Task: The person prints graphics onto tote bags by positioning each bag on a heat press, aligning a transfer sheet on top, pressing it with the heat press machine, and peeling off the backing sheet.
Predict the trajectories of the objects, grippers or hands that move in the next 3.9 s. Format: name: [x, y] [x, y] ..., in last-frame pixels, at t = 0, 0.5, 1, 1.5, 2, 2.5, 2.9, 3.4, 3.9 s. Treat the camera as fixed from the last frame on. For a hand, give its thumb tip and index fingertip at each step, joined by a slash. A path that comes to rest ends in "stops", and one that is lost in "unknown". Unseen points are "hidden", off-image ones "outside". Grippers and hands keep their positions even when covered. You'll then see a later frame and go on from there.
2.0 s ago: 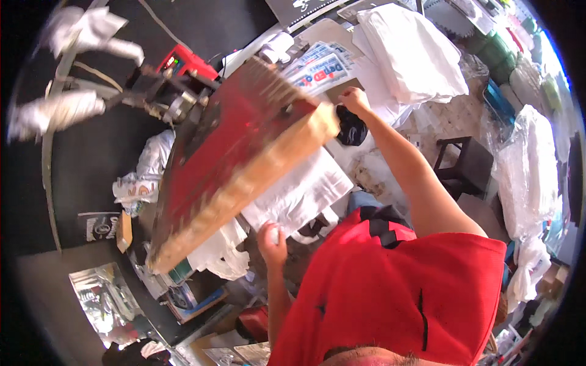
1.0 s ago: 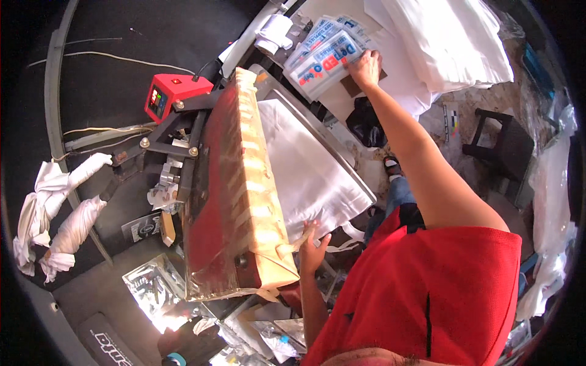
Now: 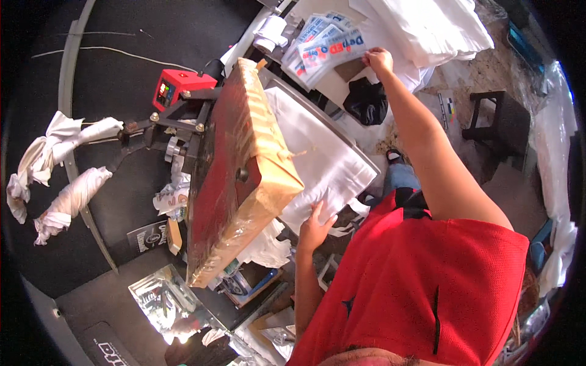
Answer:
logo transfer sheet: [333, 51] [336, 71] [334, 76] [313, 122] [289, 176] [289, 161] [287, 163] [287, 160] [288, 158]
left hand: [335, 218]/[320, 201] [334, 219]/[321, 201] [337, 218]/[322, 203] [346, 224]/[323, 201] [352, 220]/[327, 198] [336, 187]/[313, 173] [328, 178]/[301, 170] stops
right hand: [366, 51]/[368, 51] [368, 60]/[368, 56] [351, 65]/[355, 53] [306, 135]/[298, 130] [308, 145]/[314, 140] [323, 127]/[326, 125] [319, 132]/[324, 128] [319, 129]/[321, 124] [319, 128]/[322, 124]

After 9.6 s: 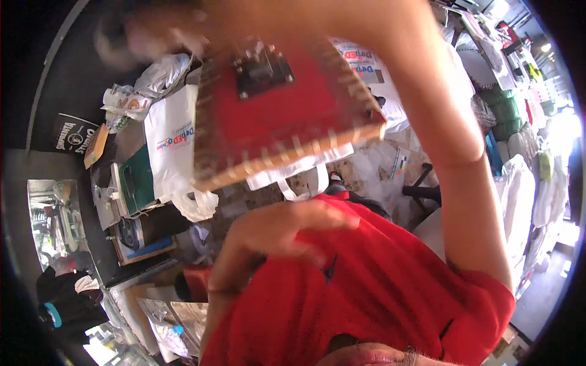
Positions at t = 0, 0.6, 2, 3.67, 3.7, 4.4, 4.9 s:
black cloth: [379, 102] [379, 102] [363, 109] [216, 195] [217, 196] [279, 196] [286, 151]
left hand: [317, 262]/[344, 223] [302, 173]/[292, 141] [296, 156]/[284, 159] [283, 178]/[247, 142] [285, 179]/[249, 142] [307, 182]/[309, 154] [266, 113]/[268, 88]

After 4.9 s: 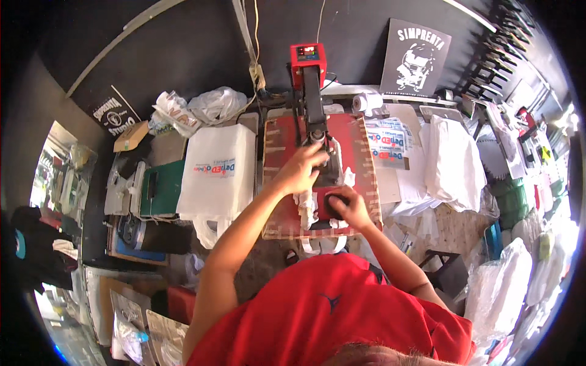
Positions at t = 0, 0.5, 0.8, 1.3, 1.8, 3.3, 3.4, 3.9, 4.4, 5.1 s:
red heat press lid with handle: [319, 174] [319, 171] [320, 175] [322, 178] [374, 207] [502, 223] stops
black cloth: [336, 205] [316, 217] [315, 217] [307, 213] [306, 207] [364, 224] [358, 223] [346, 218] stops
left hand: [316, 172]/[324, 152] [323, 150]/[293, 144] [320, 153]/[308, 151] [312, 145]/[308, 147] [303, 142]/[303, 155] [312, 237]/[317, 220] [312, 235]/[316, 219] [315, 237]/[315, 224] [314, 222]/[314, 193] [314, 230]/[313, 201]
right hand: [332, 202]/[330, 194] [309, 226]/[318, 211] [306, 222]/[314, 212] [300, 219]/[311, 208] [299, 226]/[312, 202] [363, 218]/[366, 211] [356, 218]/[359, 211] [338, 222]/[346, 208] [335, 223]/[339, 212] [335, 225]/[341, 213]

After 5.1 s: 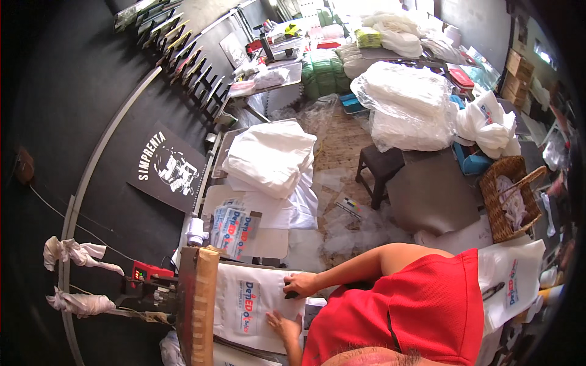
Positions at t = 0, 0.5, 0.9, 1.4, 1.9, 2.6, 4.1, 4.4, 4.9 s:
left hand: [300, 316]/[272, 311] [303, 313]/[278, 311] [304, 312]/[281, 312] [310, 311]/[289, 310] [311, 311]/[288, 309] unknown
right hand: [296, 300]/[286, 293] [298, 300]/[285, 292] [297, 300]/[285, 293] [296, 300]/[286, 292] [296, 300]/[285, 292] [296, 299]/[286, 292] [254, 325]/[248, 323] [264, 303]/[258, 300] [266, 303]/[258, 299]

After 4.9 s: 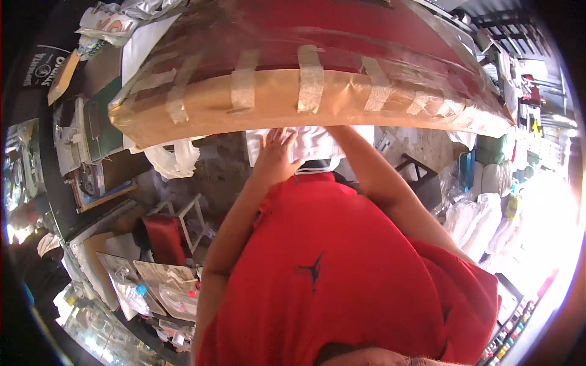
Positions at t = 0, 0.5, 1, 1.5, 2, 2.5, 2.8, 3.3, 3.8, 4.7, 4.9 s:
white tote bag: [311, 142] [311, 142] [311, 142] [311, 142] [311, 142] [311, 142] [311, 142] [327, 124] [171, 109] [155, 83] [157, 83]
logo transfer sheet: [325, 88] [325, 88] [325, 88] [325, 88] [325, 88] [390, 102] [395, 157] hidden hidden hidden hidden
black cloth: hidden hidden hidden hidden [269, 93] [377, 159] [409, 183] [390, 92] [390, 92] hidden hidden
left hand: [300, 162]/[293, 133] [295, 144]/[280, 118] [282, 115]/[264, 90] [277, 117]/[261, 93] [270, 113]/[261, 96] [246, 131]/[236, 121] [237, 168]/[239, 169] [265, 145]/[268, 144] [150, 130]/[158, 132] [156, 136]/[154, 144] [239, 146]/[236, 150]
right hand: [308, 93]/[310, 81] [267, 101]/[266, 87] [278, 91]/[280, 75] [295, 81]/[298, 65] [274, 106]/[266, 81] [396, 82]/[399, 79] [400, 181]/[403, 177] [383, 113]/[388, 116] [264, 126]/[275, 127] [206, 130]/[223, 135] [233, 170]/[251, 171]

